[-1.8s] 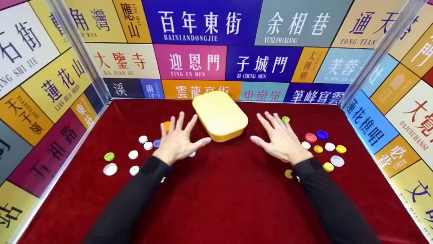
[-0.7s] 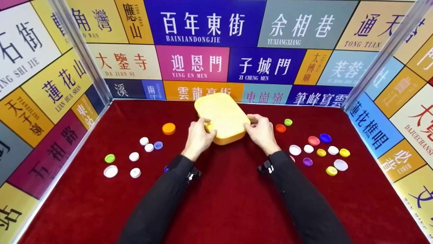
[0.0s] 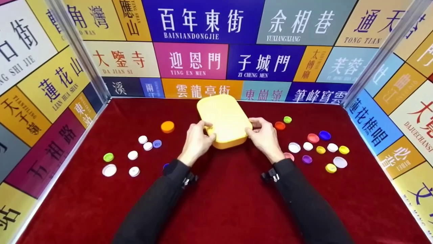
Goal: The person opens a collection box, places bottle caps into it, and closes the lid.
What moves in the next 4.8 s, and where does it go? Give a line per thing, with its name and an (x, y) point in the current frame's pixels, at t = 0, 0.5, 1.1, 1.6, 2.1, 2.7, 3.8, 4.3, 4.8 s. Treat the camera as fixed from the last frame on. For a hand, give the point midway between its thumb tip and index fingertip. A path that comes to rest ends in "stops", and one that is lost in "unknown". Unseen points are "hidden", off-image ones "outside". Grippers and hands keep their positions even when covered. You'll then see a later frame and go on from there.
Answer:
yellow plastic box: (226, 129) (227, 135) (231, 145) (234, 156) (235, 157) (236, 156) (236, 161) stops
yellow plastic lid: (225, 118) (227, 125) (231, 136) (234, 147) (234, 148) (235, 148) (237, 153) stops
left hand: (217, 127) (219, 135) (220, 147) (222, 160) (218, 145) (219, 123) (206, 140) (206, 154) (208, 161)
right hand: (251, 121) (255, 129) (258, 140) (261, 152) (261, 154) (260, 163) (273, 148) (273, 142) (271, 139)

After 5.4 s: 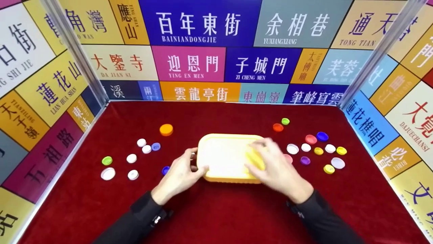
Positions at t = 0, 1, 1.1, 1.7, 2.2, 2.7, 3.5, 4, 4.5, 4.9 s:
yellow plastic lid: (235, 156) (237, 152) (236, 152) (239, 146) (236, 128) (246, 108) (247, 114) (247, 120) stops
right hand: (251, 152) (239, 166) (241, 163) (247, 149) (260, 130) (268, 108) (264, 113) (266, 124) (268, 125) (274, 115)

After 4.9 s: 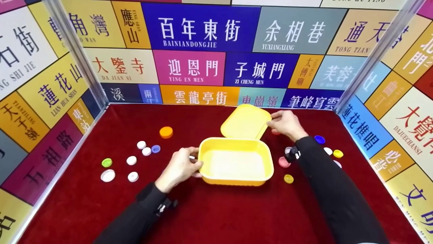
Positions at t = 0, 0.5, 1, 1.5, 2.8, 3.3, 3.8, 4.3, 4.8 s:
green bottle cap: (283, 124) (283, 124) (283, 124) (282, 125) (270, 124) (252, 156) (248, 162) stops
left hand: (207, 154) (208, 154) (208, 154) (207, 145) stops
right hand: (272, 118) (280, 117) (282, 124) (282, 124) (270, 123) (251, 155) (250, 163) (248, 156) (255, 136)

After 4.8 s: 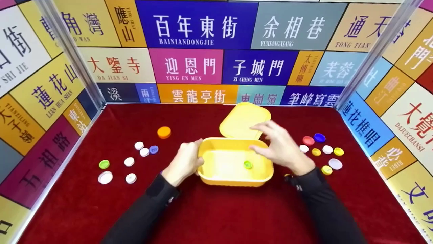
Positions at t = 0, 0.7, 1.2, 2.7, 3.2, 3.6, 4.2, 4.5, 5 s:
red bottle cap: (275, 129) (275, 129) (275, 129) (272, 130) (259, 139) (239, 158) (236, 168) stops
right hand: (254, 135) (273, 120) (273, 126) (272, 127) (258, 138) (240, 156) (237, 163) (238, 160) (247, 149)

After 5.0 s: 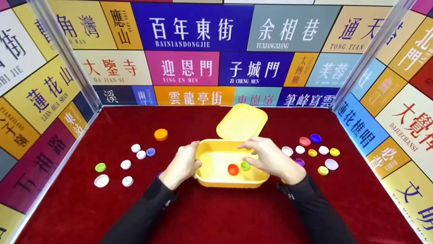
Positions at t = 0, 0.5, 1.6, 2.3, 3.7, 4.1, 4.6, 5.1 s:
white bottle cap: (287, 151) (287, 151) (287, 151) (286, 151) (259, 149) (246, 163) (244, 170) (245, 173)
right hand: (244, 151) (262, 137) (287, 148) (285, 149) (258, 147) (247, 162) stops

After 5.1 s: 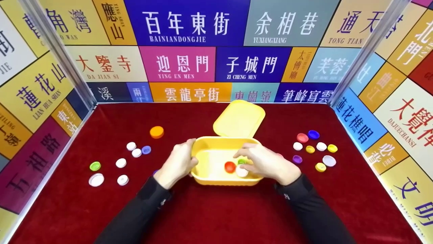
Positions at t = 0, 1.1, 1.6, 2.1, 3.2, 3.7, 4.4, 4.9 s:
coral pink bottle cap: (302, 138) (302, 138) (302, 138) (302, 138) (302, 140) (299, 136) (290, 132) (279, 132)
right hand: (242, 160) (267, 129) (291, 127) (302, 131) (299, 137) (298, 133) (288, 129) (276, 129)

